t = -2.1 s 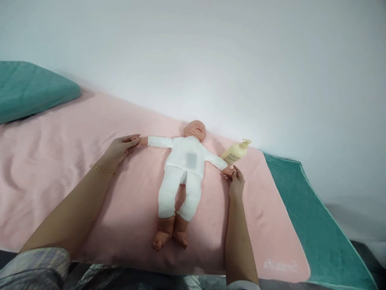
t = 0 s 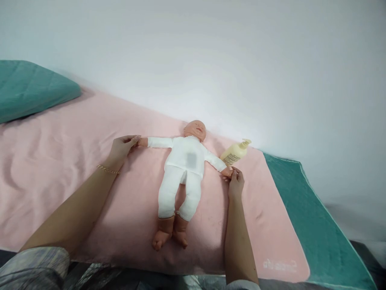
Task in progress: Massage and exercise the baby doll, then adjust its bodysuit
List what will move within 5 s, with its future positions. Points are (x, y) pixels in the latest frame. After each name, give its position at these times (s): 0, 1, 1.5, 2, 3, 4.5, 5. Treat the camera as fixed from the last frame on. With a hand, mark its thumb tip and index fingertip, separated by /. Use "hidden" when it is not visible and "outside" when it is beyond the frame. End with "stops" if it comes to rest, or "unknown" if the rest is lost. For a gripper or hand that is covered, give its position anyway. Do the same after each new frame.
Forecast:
left hand: (140, 138)/(141, 137) (116, 139)/(122, 138) (151, 239)/(146, 221) (159, 231)/(153, 204) (177, 174)/(174, 158) (150, 228)/(146, 204) (146, 232)/(145, 210)
right hand: (234, 168)/(231, 167) (237, 169)/(234, 168) (240, 170)/(236, 170) (237, 169)/(236, 168) (205, 161)/(203, 150) (231, 161)/(233, 158) unknown

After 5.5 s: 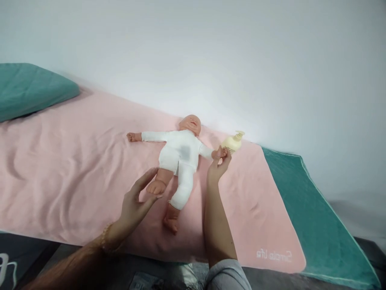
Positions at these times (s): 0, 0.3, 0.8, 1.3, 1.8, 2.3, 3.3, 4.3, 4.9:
left hand: (158, 190)/(151, 169) (169, 172)/(159, 149) (166, 167)/(160, 146) (147, 208)/(151, 186) (145, 216)/(152, 201) (146, 204)/(149, 183) (159, 165)/(159, 146) (137, 216)/(143, 196) (149, 194)/(152, 175)
right hand: (220, 152)/(224, 146) (189, 158)/(186, 150) (192, 156)/(192, 148) (228, 158)/(228, 157) (228, 160)/(227, 159) (221, 155)/(224, 151) (197, 155)/(199, 147) (228, 160)/(227, 159) (204, 155)/(207, 148)

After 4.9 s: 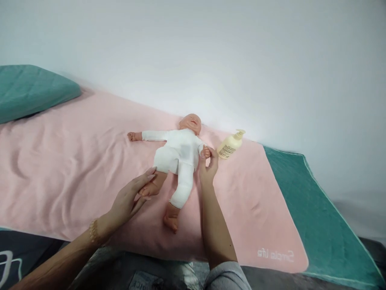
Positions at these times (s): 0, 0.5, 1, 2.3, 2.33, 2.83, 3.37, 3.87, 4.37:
left hand: (149, 193)/(152, 174) (155, 158)/(155, 146) (142, 178)/(142, 162) (154, 192)/(149, 172) (155, 189)/(149, 169) (167, 160)/(165, 145) (147, 197)/(150, 177) (139, 214)/(148, 197) (138, 210)/(148, 195)
right hand: (204, 154)/(207, 147) (190, 159)/(187, 150) (221, 153)/(226, 149) (210, 154)/(217, 146) (206, 154)/(212, 145) (190, 160)/(189, 151) (227, 152)/(229, 150) (230, 155)/(229, 154) unknown

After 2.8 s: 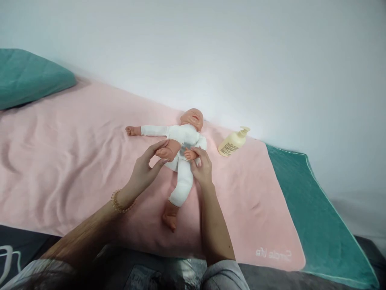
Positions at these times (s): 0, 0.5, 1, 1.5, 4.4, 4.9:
baby doll in white bodysuit: (182, 152) (180, 153) (180, 154) (180, 154) (177, 155) (172, 154)
left hand: (167, 157)/(166, 141) (146, 195)/(148, 175) (137, 211)/(147, 194) (136, 207)/(146, 193) (135, 118)/(138, 120) (168, 128)/(164, 121)
right hand: (191, 157)/(191, 148) (230, 150)/(232, 148) (232, 153)/(231, 152) unknown

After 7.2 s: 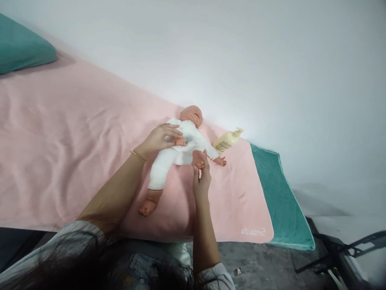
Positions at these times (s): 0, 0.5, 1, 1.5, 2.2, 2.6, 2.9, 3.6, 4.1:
right hand: (196, 166)/(204, 152) (193, 189)/(199, 175) (175, 211)/(178, 198) (190, 183)/(193, 170) (193, 167)/(196, 154) (181, 200)/(182, 187) (174, 212)/(173, 200) (185, 201)/(185, 187) (196, 168)/(200, 155)

